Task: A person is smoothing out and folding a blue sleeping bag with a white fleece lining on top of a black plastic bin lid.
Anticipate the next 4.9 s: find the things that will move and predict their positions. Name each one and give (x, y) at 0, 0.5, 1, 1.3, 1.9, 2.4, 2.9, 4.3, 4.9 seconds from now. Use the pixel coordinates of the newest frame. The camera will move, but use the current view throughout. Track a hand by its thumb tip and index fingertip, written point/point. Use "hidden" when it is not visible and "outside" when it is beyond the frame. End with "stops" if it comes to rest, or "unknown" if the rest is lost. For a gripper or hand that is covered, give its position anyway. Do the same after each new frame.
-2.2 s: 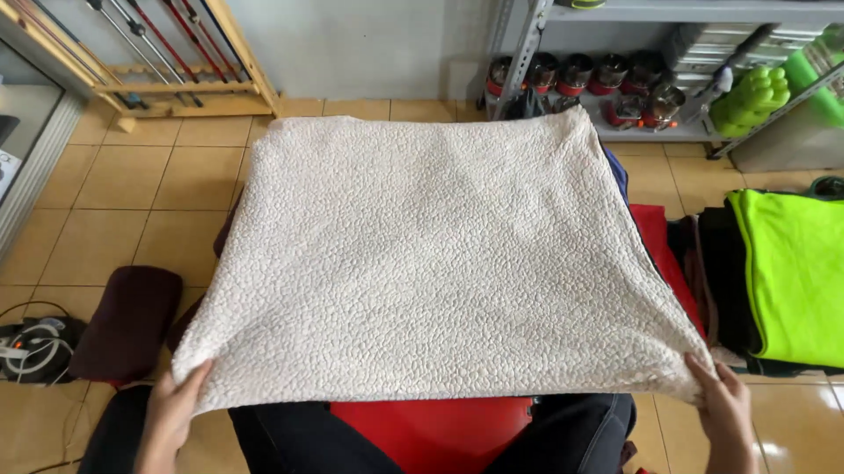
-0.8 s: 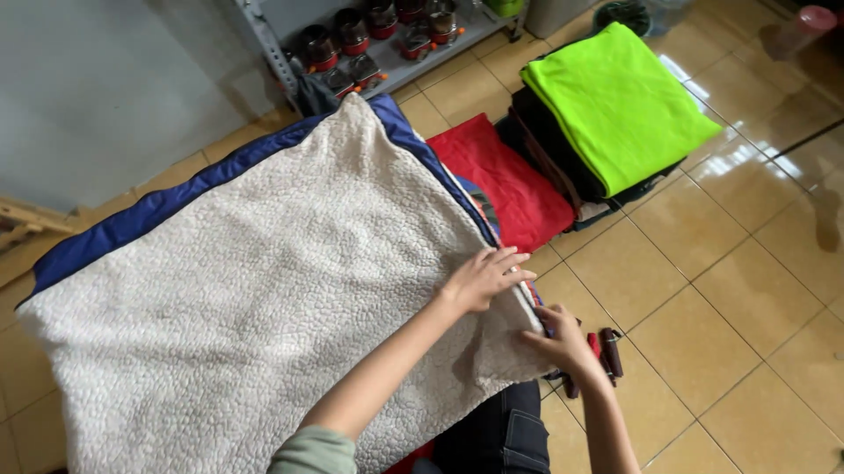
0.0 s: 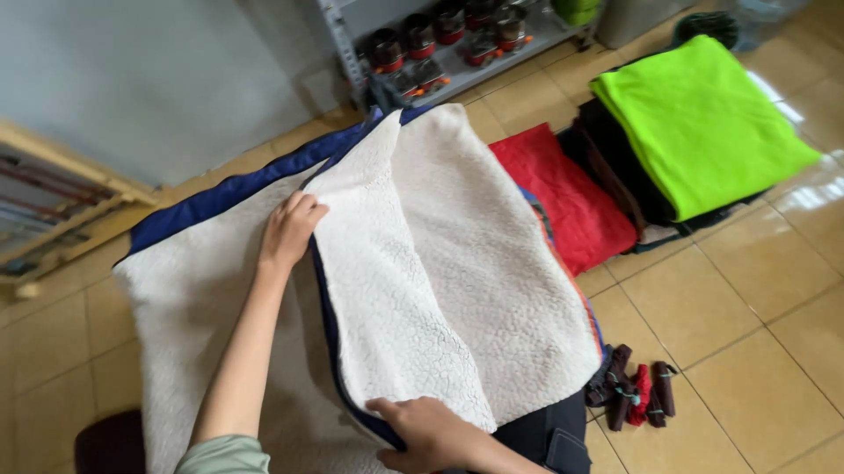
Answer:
blue sleeping bag with white fleece lining: (350, 309) (352, 308) (359, 272) (365, 257) (356, 292) (345, 286) (341, 281) (341, 276) (338, 269)
left hand: (311, 219)/(324, 214) (320, 259)/(313, 262) (525, 218)/(531, 209) (532, 201)/(527, 198) (402, 214)/(389, 203) (404, 203)/(395, 208) (384, 209)/(372, 196) (268, 155)/(270, 169) (431, 174)/(445, 155)
right hand: (384, 456)/(369, 404) (508, 310)/(508, 296) (537, 254)/(528, 269) (557, 241)/(555, 244) (504, 315)/(506, 293) (536, 323)/(538, 313) (531, 321)/(529, 296) unknown

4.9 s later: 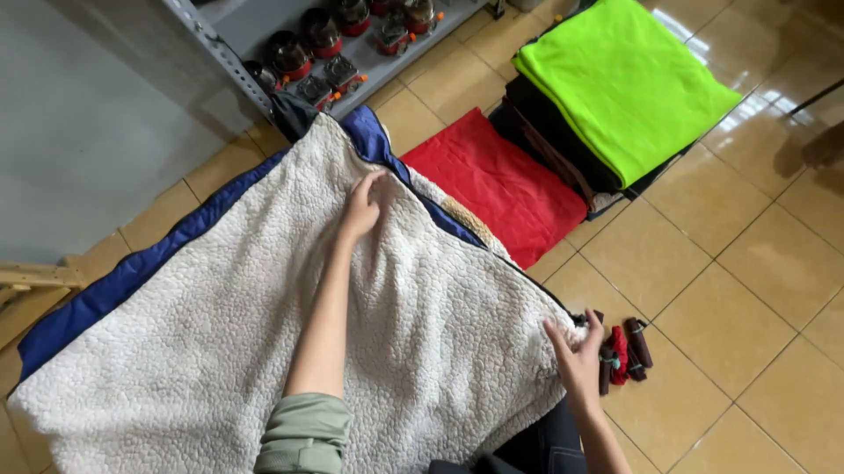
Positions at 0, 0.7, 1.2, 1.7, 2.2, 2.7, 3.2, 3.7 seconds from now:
blue sleeping bag with white fleece lining: (297, 329) (310, 328) (327, 363) (318, 386) (312, 399) (294, 438) (300, 391) (306, 380)
left hand: (375, 196)/(385, 172) (415, 191)/(413, 164) outside outside outside outside outside (180, 448)/(160, 431)
right hand: (552, 324)/(577, 317) (604, 335)/(609, 351) (571, 337)/(566, 344) (563, 340)/(574, 337) (569, 335)/(586, 325) (618, 323)/(625, 312) (466, 329)/(464, 296) (358, 284)/(353, 260)

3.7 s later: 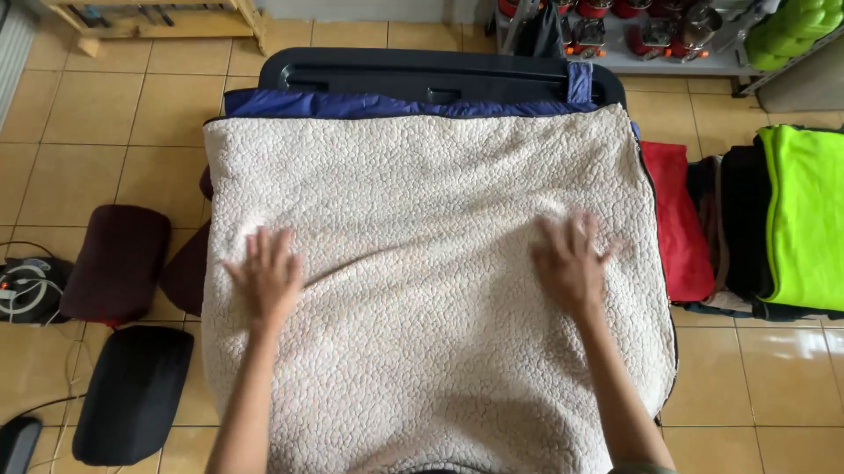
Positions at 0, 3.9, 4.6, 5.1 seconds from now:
blue sleeping bag with white fleece lining: (433, 283) (421, 448) (441, 388) (429, 345)
left hand: (302, 258)/(294, 233) (44, 447)/(51, 434) (146, 345)/(140, 366) (173, 289)/(176, 306)
right hand: (535, 242)/(540, 220) outside (756, 301)/(750, 316) (674, 254)/(689, 263)

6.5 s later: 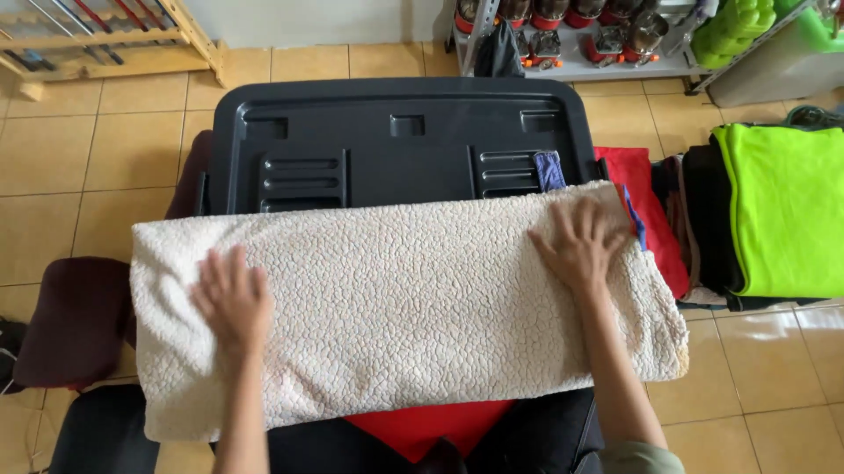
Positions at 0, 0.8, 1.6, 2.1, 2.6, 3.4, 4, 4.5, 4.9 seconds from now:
blue sleeping bag with white fleece lining: (409, 309) (408, 308) (417, 315) (413, 325) (394, 291) (388, 228) (411, 236) (410, 240) (404, 249)
left hand: (259, 267)/(242, 245) (103, 410)/(128, 416) (286, 241)/(284, 219) (238, 287)/(233, 256) (190, 254)/(172, 240) (181, 385)/(208, 356) (232, 437)/(213, 402) (204, 423)/(178, 397) (225, 433)/(228, 419)
right hand: (529, 233)/(552, 203) (680, 294)/(688, 319) (519, 229)/(512, 189) (570, 262)/(562, 234) (583, 226)/(590, 216) (587, 199)/(596, 196) (551, 240)/(572, 183) (233, 421)/(226, 411) (238, 434)/(234, 427)

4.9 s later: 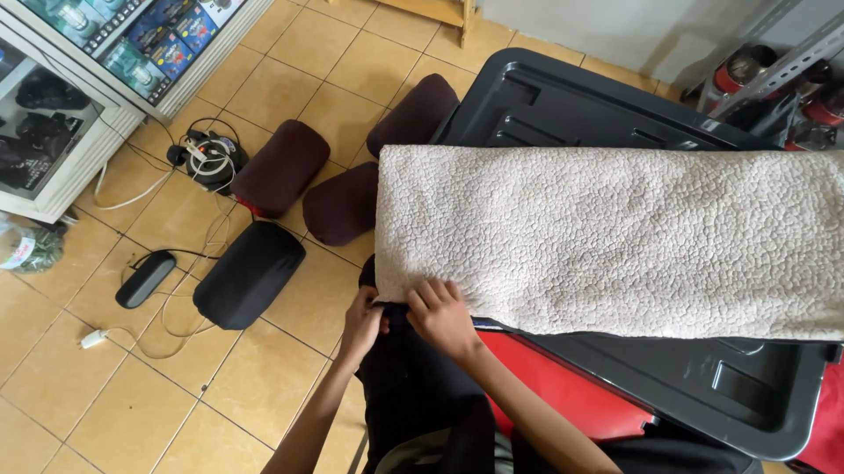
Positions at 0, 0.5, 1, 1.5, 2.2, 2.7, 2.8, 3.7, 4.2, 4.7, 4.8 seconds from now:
blue sleeping bag with white fleece lining: (620, 244) (623, 250) (650, 258) (620, 321) (643, 294) (685, 299) (685, 293) (641, 303) (643, 293) (638, 286) (655, 280)
left hand: (380, 305)/(383, 297) (387, 275)/(361, 272) (375, 276)/(386, 274) (367, 302)/(374, 289) (632, 181)/(615, 183) (690, 178)/(660, 172) (711, 181)/(676, 170) (572, 237)/(553, 233) (636, 163)/(628, 155) (628, 152)/(633, 137) (675, 187)/(680, 165)
right hand: (411, 308)/(414, 300) (408, 331)/(401, 277) (436, 308)/(428, 271) (453, 454)/(432, 409) (800, 340)/(769, 329) outside/(830, 374) outside/(819, 356) (807, 281)/(785, 303) outside/(839, 251) (786, 240)/(800, 241) (749, 227)/(788, 215)

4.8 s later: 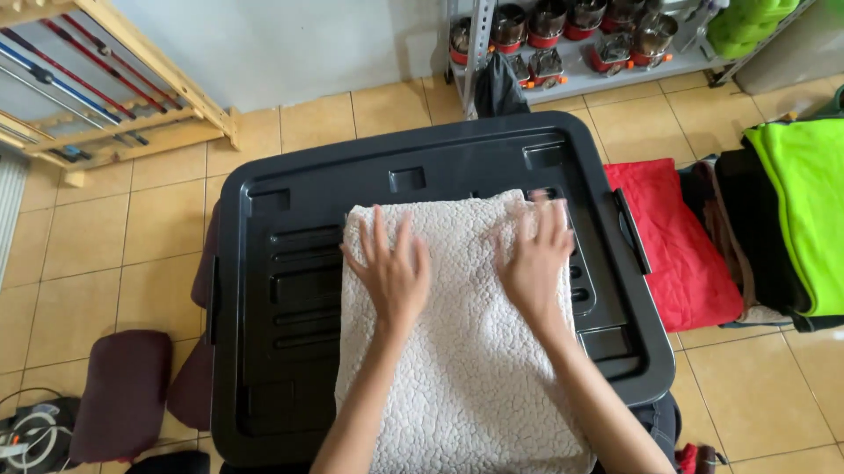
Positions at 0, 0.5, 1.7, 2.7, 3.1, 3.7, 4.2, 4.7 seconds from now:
blue sleeping bag with white fleece lining: (459, 336) (457, 340) (456, 357) (498, 380) (494, 372) outside (764, 232) (656, 235)
left hand: (419, 239)/(409, 217) (430, 249)/(412, 223) (359, 425)/(351, 397) (371, 380)/(340, 367) (374, 312)/(340, 314) (724, 190)/(710, 185) (669, 137)/(642, 115) (583, 191)/(582, 191)
right hand: (500, 233)/(516, 208) (462, 253)/(498, 209) (518, 443)/(542, 406) (666, 423)/(686, 426) (641, 418)/(661, 410) outside outside (742, 287)/(753, 311)

